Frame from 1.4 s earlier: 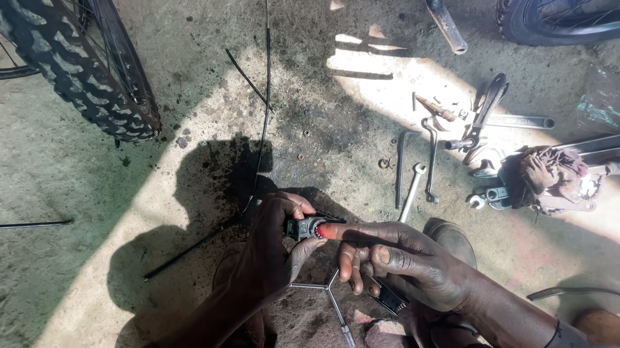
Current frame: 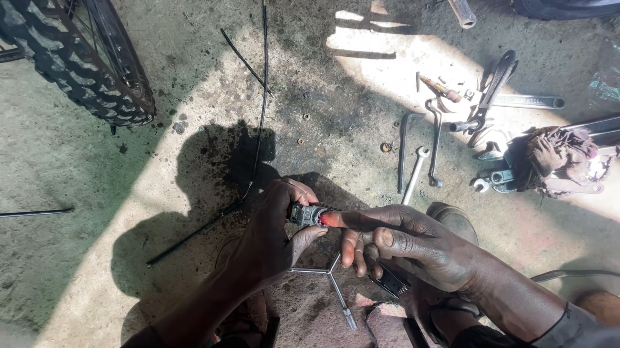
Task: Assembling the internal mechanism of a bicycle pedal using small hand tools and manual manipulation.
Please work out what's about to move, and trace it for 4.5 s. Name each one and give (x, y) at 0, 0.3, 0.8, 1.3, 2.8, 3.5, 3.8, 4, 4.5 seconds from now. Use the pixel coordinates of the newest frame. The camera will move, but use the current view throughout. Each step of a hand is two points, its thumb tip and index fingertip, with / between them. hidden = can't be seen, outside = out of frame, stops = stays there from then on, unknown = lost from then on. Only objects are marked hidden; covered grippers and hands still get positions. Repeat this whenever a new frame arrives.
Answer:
black bicycle pedal: (309, 216) (309, 217) (310, 217) (312, 215) (312, 213) (315, 214) (303, 204) (302, 207) (302, 197)
left hand: (322, 233)/(305, 207) (322, 234)/(305, 208) (322, 233)/(306, 210) (323, 229)/(307, 205) (325, 230)/(301, 207) (323, 232)/(313, 196) (312, 220)/(302, 193) (294, 205)/(285, 176) (282, 187)/(301, 190)
right hand: (377, 233)/(332, 222) (377, 235)/(331, 222) (361, 246)/(327, 229) (355, 242)/(327, 222) (368, 223)/(343, 222) (388, 213)/(352, 217) (391, 207)/(355, 213) (394, 204)/(356, 212) (381, 211)/(341, 207)

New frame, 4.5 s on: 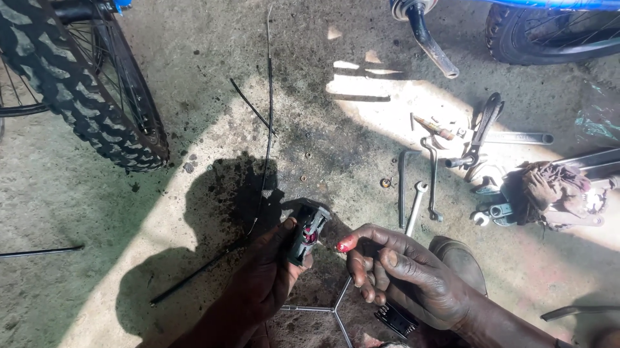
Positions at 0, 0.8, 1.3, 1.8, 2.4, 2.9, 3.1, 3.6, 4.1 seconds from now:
right hand: (380, 251)/(344, 246) (368, 266)/(327, 241) (372, 258)/(339, 247) (379, 251)/(382, 240) (378, 241)/(361, 222) (368, 247)/(360, 231) (366, 251)/(363, 238) (356, 268)/(337, 247) (353, 292)/(323, 243)

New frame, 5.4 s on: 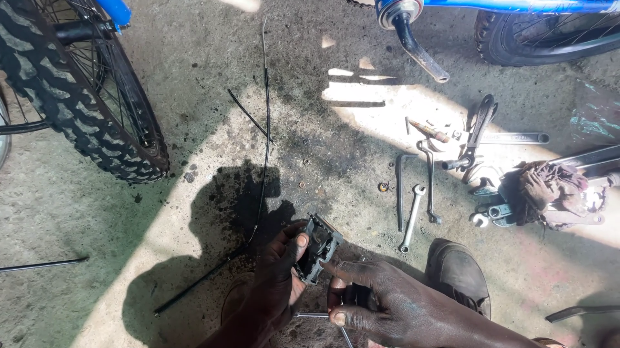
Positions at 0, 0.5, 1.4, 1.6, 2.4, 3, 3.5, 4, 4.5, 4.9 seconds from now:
black bicycle pedal: (316, 249) (316, 252) (311, 248) (312, 248) (311, 244) (318, 249) (317, 249) (318, 247) (289, 243) (402, 226)
left hand: (303, 242)/(309, 229) (303, 246)/(309, 232) (297, 238)/(312, 236) (298, 240)/(310, 231) (295, 238)/(305, 238) (303, 240)/(311, 243) (305, 240)/(314, 244) (305, 239)/(312, 238) (277, 236)/(289, 234) (397, 218)/(392, 201)
right hand: (337, 318)/(326, 276) (339, 324)/(320, 278) (346, 303)/(329, 270) (342, 310)/(324, 264) (347, 291)/(337, 262) (347, 287)/(346, 269) (335, 290)/(343, 262) (343, 301)/(332, 258) (362, 298)/(346, 256) (564, 268)/(558, 241)

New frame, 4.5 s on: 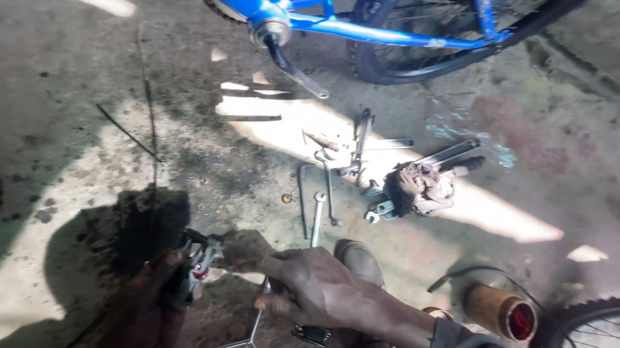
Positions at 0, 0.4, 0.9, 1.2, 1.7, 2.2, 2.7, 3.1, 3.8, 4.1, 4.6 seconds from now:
black bicycle pedal: (192, 268) (300, 227) (317, 260) (301, 270) (269, 257) (192, 300) (158, 304) (162, 304) (188, 297) stops
left hand: (176, 263)/(192, 258) (293, 220)/(289, 205) (311, 254)/(312, 232) (297, 267)/(296, 245) (274, 265)/(264, 239) (192, 319)/(180, 289) (165, 327)/(136, 288) (179, 311)/(146, 289) (198, 315)/(174, 286) (200, 316)/(174, 286) (198, 313)/(174, 280)
right hand: (261, 305)/(246, 268) (429, 238)/(423, 217) outside/(524, 318) (512, 347)/(523, 322) (524, 320)/(530, 306) (299, 277)/(279, 237) outside/(198, 325) outside/(207, 339) outside/(189, 336) outside/(208, 325) outside/(202, 306)

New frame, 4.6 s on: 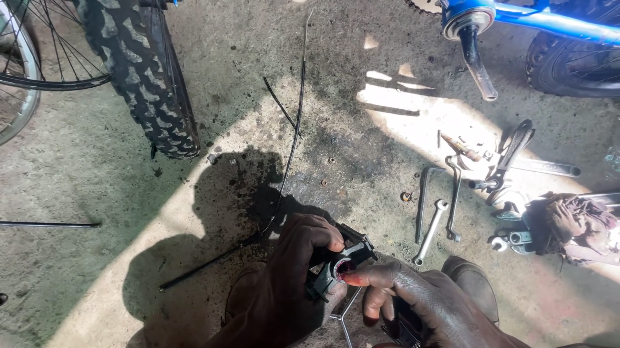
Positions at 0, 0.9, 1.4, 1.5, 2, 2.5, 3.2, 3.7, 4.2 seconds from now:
black bicycle pedal: (340, 265) (337, 263) (334, 260) (334, 261) (338, 263) (339, 264) (337, 265) (330, 260) (331, 247)
left hand: (341, 286)/(335, 249) (335, 287)/(333, 247) (329, 283)/(329, 244) (330, 283)/(330, 245) (335, 288)/(334, 246) (342, 280)/(336, 247) (338, 279)/(334, 247) (326, 278)/(327, 243) (343, 264)/(336, 237)
right hand: outside/(349, 282) (372, 334)/(345, 271) (375, 339)/(356, 286) (368, 345)/(357, 276) (359, 340)/(338, 270) (361, 338)/(351, 275) (357, 333)/(347, 271) (368, 335)/(343, 270) (454, 283)/(449, 245)

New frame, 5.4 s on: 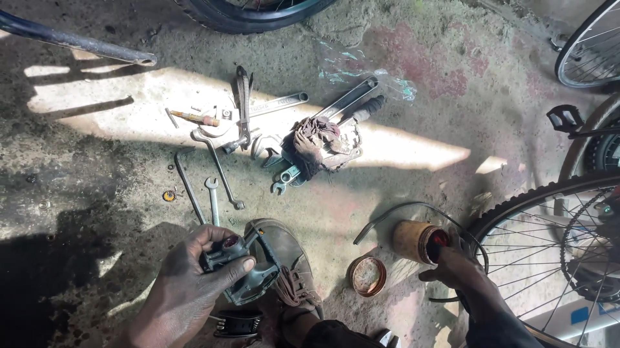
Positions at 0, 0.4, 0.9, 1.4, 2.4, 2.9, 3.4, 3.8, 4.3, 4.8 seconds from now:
black bicycle pedal: (242, 266) (235, 259) (91, 297) outside (109, 336) (257, 239) (329, 241) (334, 244) (331, 249) (328, 252)
left hand: (251, 272)/(238, 248) (240, 264)/(227, 238) (76, 302)/(79, 278) outside (83, 347)/(82, 327) (251, 235)/(242, 227) (324, 231)/(319, 230) (328, 233)/(321, 233) (326, 238)/(319, 237) (322, 242)/(316, 238)
right hand: (427, 279)/(433, 250) (434, 264)/(437, 241) (344, 220)/(324, 199) outside/(48, 314) (251, 240)/(229, 213) (469, 244)/(456, 236) (430, 252)/(420, 251) (437, 255)/(432, 253) (439, 254)/(428, 249) (440, 251)/(432, 249)

